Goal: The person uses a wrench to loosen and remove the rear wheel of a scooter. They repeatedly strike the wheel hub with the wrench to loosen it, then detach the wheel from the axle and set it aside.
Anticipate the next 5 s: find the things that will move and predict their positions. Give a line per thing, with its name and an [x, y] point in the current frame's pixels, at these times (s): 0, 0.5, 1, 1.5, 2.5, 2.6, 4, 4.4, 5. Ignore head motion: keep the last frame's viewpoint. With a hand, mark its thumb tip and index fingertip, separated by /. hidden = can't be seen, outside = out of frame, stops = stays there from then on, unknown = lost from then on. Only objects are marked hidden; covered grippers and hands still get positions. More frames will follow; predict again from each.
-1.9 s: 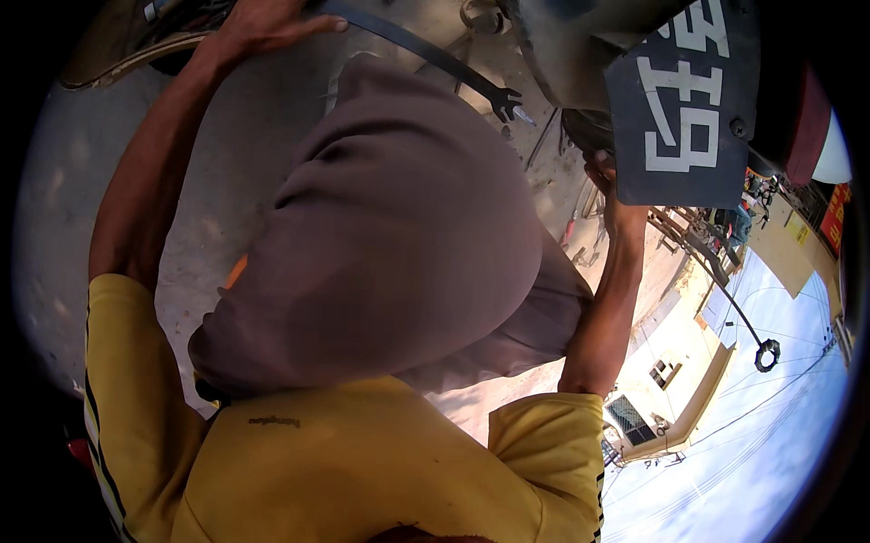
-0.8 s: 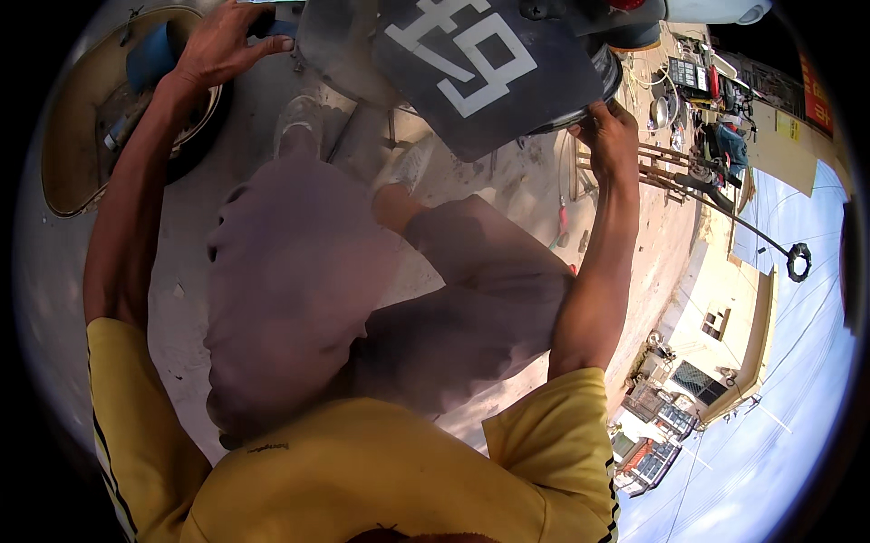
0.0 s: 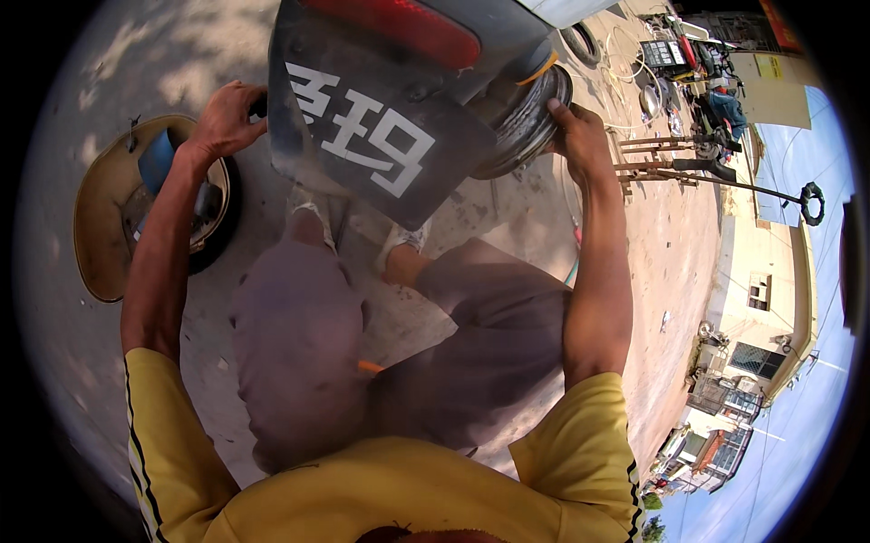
long dark flat wrench: [260, 106] [315, 111] [372, 120] [425, 133] [379, 104] [386, 108] [396, 127] [393, 129] hidden
metal scooter wheel rim: [519, 122] [516, 125] [505, 109] [503, 108] [487, 100] [489, 101] [492, 100] stops
left hand: [273, 115]/[272, 99] [282, 103]/[286, 85] [293, 85]/[298, 63] [299, 79]/[306, 59] [282, 89]/[289, 75] [281, 96]/[292, 81] [279, 121]/[274, 110] [265, 132]/[258, 121] [285, 103]/[283, 88]
right hand: [552, 99]/[542, 111] [551, 99]/[542, 112] [549, 91]/[538, 102] [547, 93]/[540, 105] [519, 77]/[517, 93] [519, 79]/[518, 93] [526, 82]/[525, 96] [524, 81]/[525, 93] [530, 94]/[526, 101]

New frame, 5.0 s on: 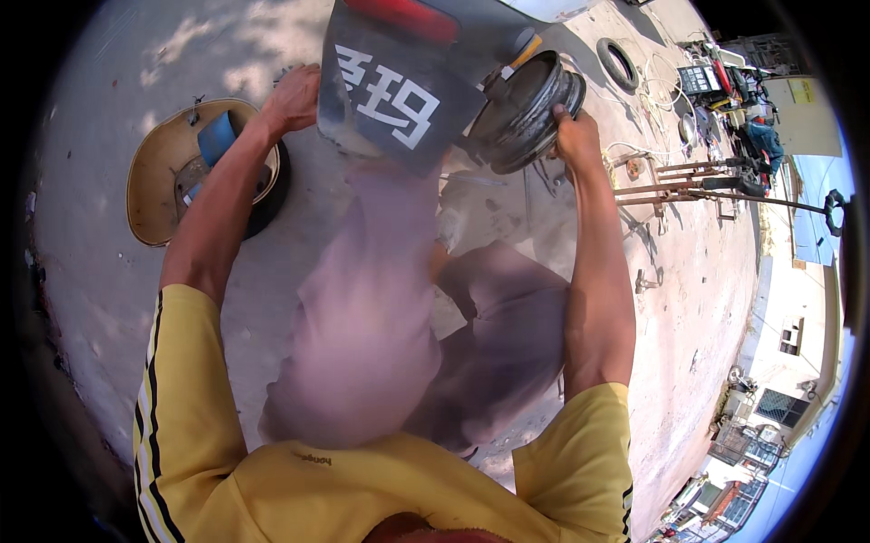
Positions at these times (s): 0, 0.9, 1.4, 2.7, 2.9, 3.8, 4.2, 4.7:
long dark flat wrench: hidden hidden hidden [313, 102] [320, 101] [464, 135] [420, 115] [419, 118]
metal scooter wheel rim: [526, 111] [533, 117] [526, 114] [541, 130] [541, 129] [530, 118] [521, 110] [519, 109]
left hand: [337, 98]/[337, 86] [329, 121]/[330, 105] [325, 122]/[326, 109] [323, 109]/[319, 89] [325, 107]/[322, 85] [339, 103]/[335, 91] stops
right hand: [555, 105]/[553, 112] [567, 101]/[566, 108] [562, 99]/[561, 107] [573, 96]/[564, 112] [575, 95]/[564, 113] [562, 97]/[566, 115] [540, 89]/[559, 101] [537, 92]/[554, 105]

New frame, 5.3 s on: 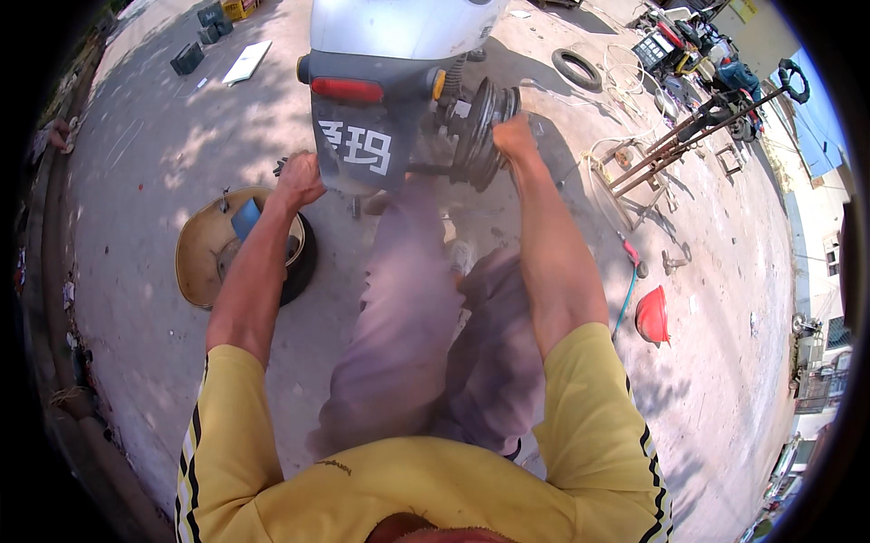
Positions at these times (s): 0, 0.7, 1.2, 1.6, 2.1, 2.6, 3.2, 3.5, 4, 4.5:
left hand: [335, 172]/[328, 169] [333, 179]/[323, 177] [329, 180]/[325, 174] [334, 171]/[338, 162] [331, 179]/[321, 175] [337, 172]/[343, 158] [328, 180]/[324, 177] [328, 182]/[323, 176] [333, 183]/[323, 180] [331, 191]/[319, 183]

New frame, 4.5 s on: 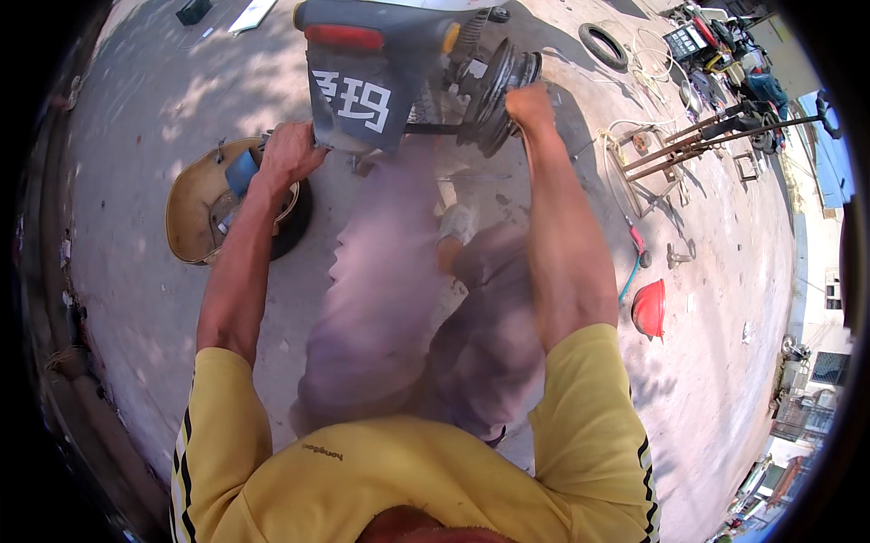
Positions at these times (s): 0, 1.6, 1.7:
long dark flat wrench: [412, 129] [319, 142] [320, 141]
right hand: [511, 92]/[530, 91] [526, 74]/[538, 88] [526, 74]/[538, 88]

